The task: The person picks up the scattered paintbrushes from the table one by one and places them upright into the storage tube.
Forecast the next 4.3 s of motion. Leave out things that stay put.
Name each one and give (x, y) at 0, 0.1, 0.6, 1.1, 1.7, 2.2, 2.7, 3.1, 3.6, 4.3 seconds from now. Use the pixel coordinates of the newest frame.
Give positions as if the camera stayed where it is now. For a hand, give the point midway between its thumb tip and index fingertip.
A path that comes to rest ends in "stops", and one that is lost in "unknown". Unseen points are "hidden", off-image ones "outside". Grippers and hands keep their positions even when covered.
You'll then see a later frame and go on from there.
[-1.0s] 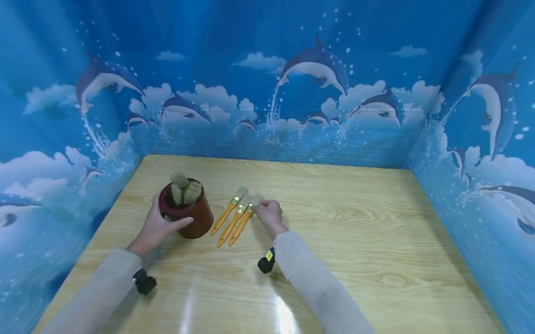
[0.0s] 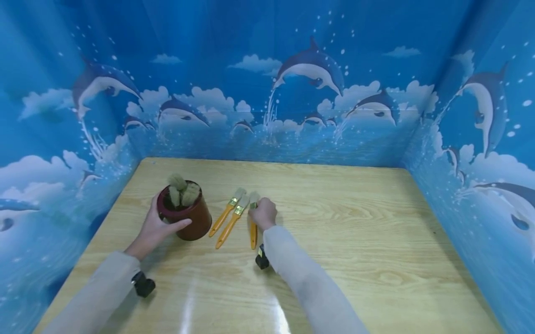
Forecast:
orange-handled paintbrush: (253, 221) (253, 221) (257, 221) (256, 212) (229, 188) (200, 184) (185, 193) (171, 200) (165, 204) (165, 204)
right hand: (253, 212) (253, 213) (260, 212) (258, 197) (232, 177) (205, 175) (185, 186) (176, 191) (218, 188) (244, 201)

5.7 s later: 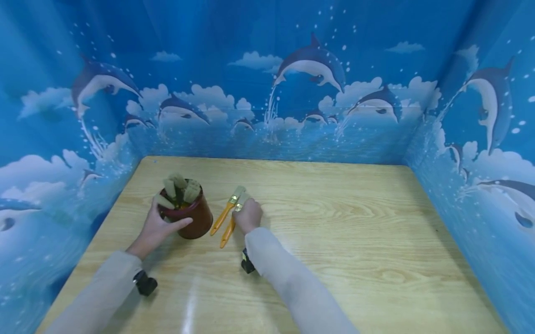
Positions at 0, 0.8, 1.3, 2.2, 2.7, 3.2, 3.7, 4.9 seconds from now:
orange-handled paintbrush: (234, 221) (246, 219) (242, 208) (197, 180) (186, 193) (174, 206) stops
right hand: (237, 212) (246, 211) (243, 194) (197, 174) (184, 188) (191, 182) (228, 182) (230, 203)

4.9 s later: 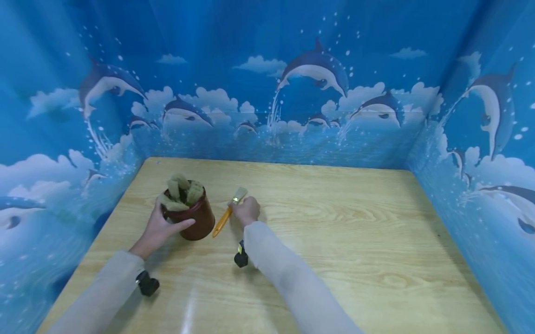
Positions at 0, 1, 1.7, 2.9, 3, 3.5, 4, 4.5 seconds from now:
orange-handled paintbrush: (229, 212) (236, 216) (240, 209) (191, 190) (189, 193) (188, 194) (182, 189) hidden
right hand: (233, 205) (235, 212) (239, 202) (189, 188) (188, 190) (187, 192) (182, 187) unknown

